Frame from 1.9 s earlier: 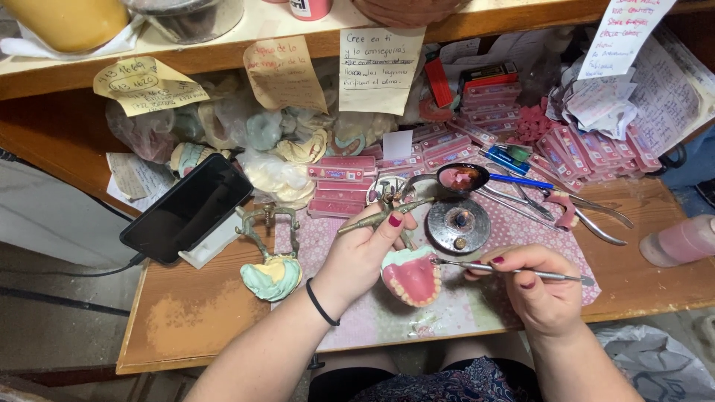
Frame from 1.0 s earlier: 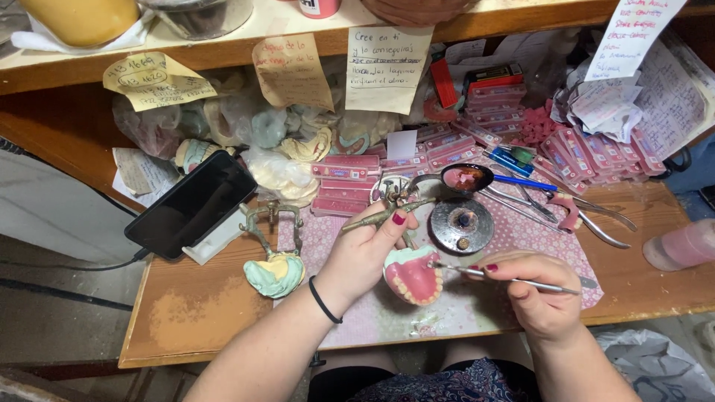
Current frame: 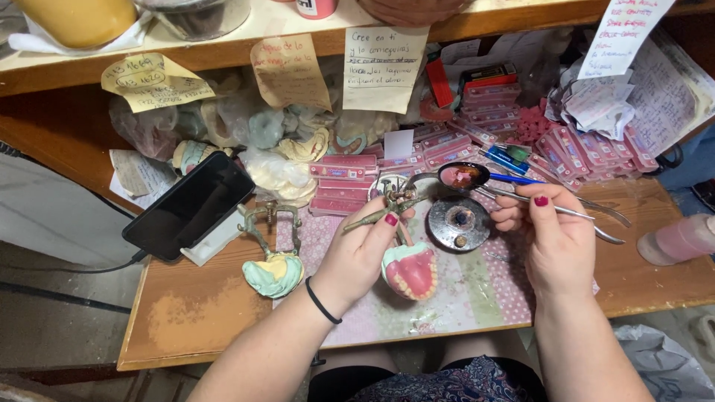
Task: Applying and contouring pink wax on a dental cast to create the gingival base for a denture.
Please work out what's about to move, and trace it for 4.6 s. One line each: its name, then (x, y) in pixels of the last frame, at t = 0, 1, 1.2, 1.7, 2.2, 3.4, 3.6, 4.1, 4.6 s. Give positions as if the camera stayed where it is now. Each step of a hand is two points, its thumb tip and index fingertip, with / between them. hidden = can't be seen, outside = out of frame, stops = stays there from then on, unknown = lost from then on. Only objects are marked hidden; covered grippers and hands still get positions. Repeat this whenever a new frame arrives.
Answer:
slim metal wax spatula: (536, 202) (486, 268) (489, 271) (495, 275) (532, 215) (493, 272) (495, 281) (487, 278) (482, 272)
left hand: (393, 213)/(412, 218) (395, 218)/(383, 243) (397, 219)/(385, 244) (395, 219)/(397, 239) (393, 212)/(387, 249) (391, 208)/(390, 243) (392, 210)/(387, 237) (394, 211)/(387, 237) (393, 211)/(381, 249)
right hand: (537, 192)/(521, 191) (493, 276)/(477, 265) (494, 279)/(477, 269) (501, 282)/(482, 273) (537, 213)/(519, 209) (499, 280)/(482, 270) (501, 286)/(480, 281) (492, 285)/(473, 277) (487, 280)/(470, 271)

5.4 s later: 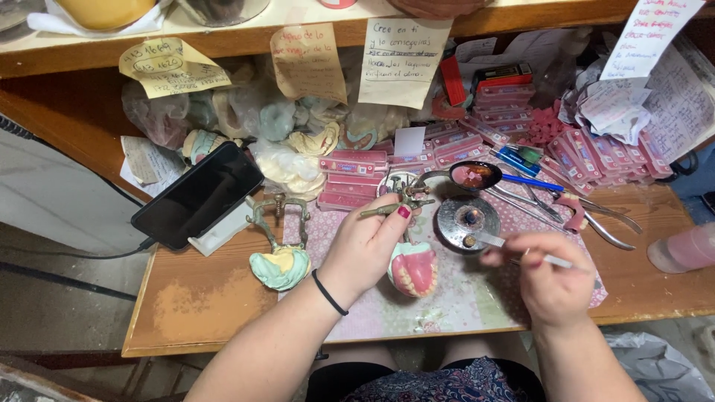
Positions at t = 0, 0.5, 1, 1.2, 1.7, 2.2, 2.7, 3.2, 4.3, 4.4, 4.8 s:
metal articulator with pink wax denture cast: (412, 267) (425, 257) (426, 257) (425, 257) (423, 256) (426, 249) (440, 244) (445, 244) (435, 241) (431, 242) (427, 247)
slim metal wax spatula: (521, 249) (545, 204) (502, 267) (501, 272) (505, 274) (550, 206) (567, 227) (511, 262) (539, 234) (529, 230) (530, 234)
left hand: (404, 206)/(398, 241) (406, 212)/(398, 227) (405, 213)/(401, 227) (404, 213)/(401, 226) (404, 211)/(410, 220) (404, 209)/(405, 219) (420, 226)/(421, 201) (414, 231)/(427, 207) (409, 223)/(415, 204) (399, 225)/(411, 198) (401, 222)/(411, 186)
right hand: (528, 258)/(510, 245) (543, 196)/(532, 192) (506, 272)/(492, 265) (504, 276)/(489, 270) (510, 277)/(494, 273) (552, 197)/(539, 194) (565, 222)/(549, 216) (519, 263)/(501, 258) (546, 231)/(525, 224) (531, 224)/(518, 221) (532, 225)/(519, 223)

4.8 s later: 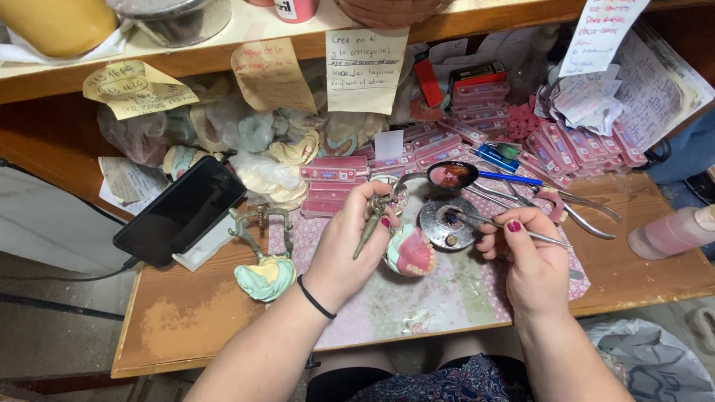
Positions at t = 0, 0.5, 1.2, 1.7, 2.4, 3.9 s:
slim metal wax spatula: (509, 229) (512, 229) (513, 230) (514, 231) (483, 272) (472, 272)
left hand: (380, 225)/(388, 189) (387, 223)/(398, 204) (386, 225)/(394, 212) stops
right hand: (510, 220)/(498, 219) (515, 221)/(502, 221) (514, 222)/(503, 221) (515, 222)/(503, 222) (479, 276)/(463, 265) (468, 278)/(454, 267)

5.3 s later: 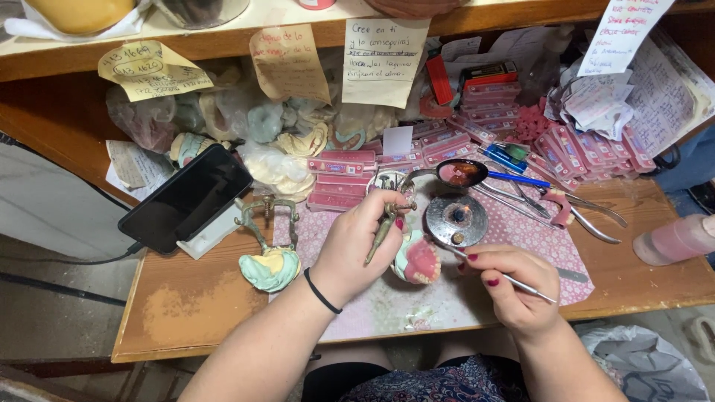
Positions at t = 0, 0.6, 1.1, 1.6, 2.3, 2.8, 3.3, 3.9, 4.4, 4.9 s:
metal articulator with pink wax denture cast: (414, 256) (420, 244) (422, 233) (409, 227) (407, 228) (408, 229) (409, 229) (410, 229) (406, 230) (400, 227)
slim metal wax spatula: (492, 271) (523, 230) (523, 230) (541, 208) (507, 231) (485, 264) (486, 269) (474, 259) (477, 266) (476, 285)
left hand: (399, 225)/(405, 205) (399, 224)/(398, 194) (389, 266)/(400, 242) (381, 268)/(393, 260) (383, 267)/(397, 261) (383, 266)/(399, 260) (384, 266)/(392, 256) (378, 271)/(384, 252) (382, 268)/(386, 253) (373, 268)/(380, 249)
right hand: (488, 272)/(472, 263) (531, 220)/(507, 220) (531, 220)/(508, 220) (540, 198)/(527, 198) (524, 229)/(507, 226) (486, 268)/(472, 260) (486, 274)/(472, 265) (474, 266)/(461, 255) (479, 273)/(468, 262) (476, 295)/(465, 284)

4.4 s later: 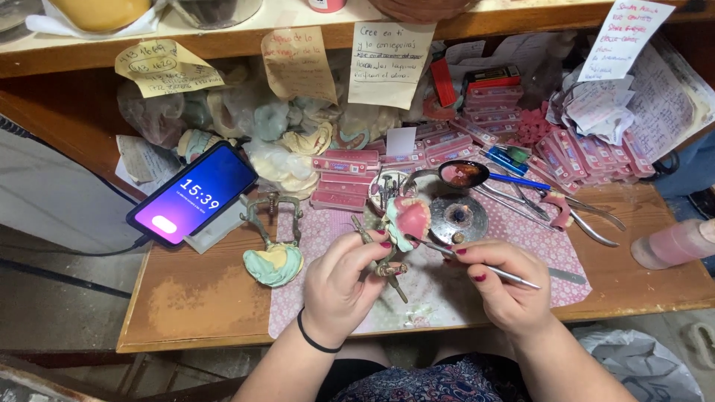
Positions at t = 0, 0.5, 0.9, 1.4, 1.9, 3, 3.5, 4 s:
metal articulator with pink wax denture cast: (404, 226) (399, 223) (398, 223) (395, 224) (410, 234) (398, 246) stops
slim metal wax spatula: (473, 262) (472, 281) (472, 282) (547, 228) (474, 246) (511, 249) (482, 280) (486, 283)
left hand: (380, 263)/(384, 248) (371, 263)/(379, 244) (387, 261)/(374, 241) (380, 259)/(373, 244) (403, 275)/(380, 246) (383, 258)/(362, 228) (382, 254)/(363, 225) (373, 251)/(360, 223)
right hand: (475, 269)/(465, 258) (471, 290)/(460, 280) (470, 291)/(459, 279) (539, 220)/(526, 215) (482, 248)/(468, 243) (516, 249)/(499, 242) (485, 287)/(470, 275) (486, 289)/(471, 276)

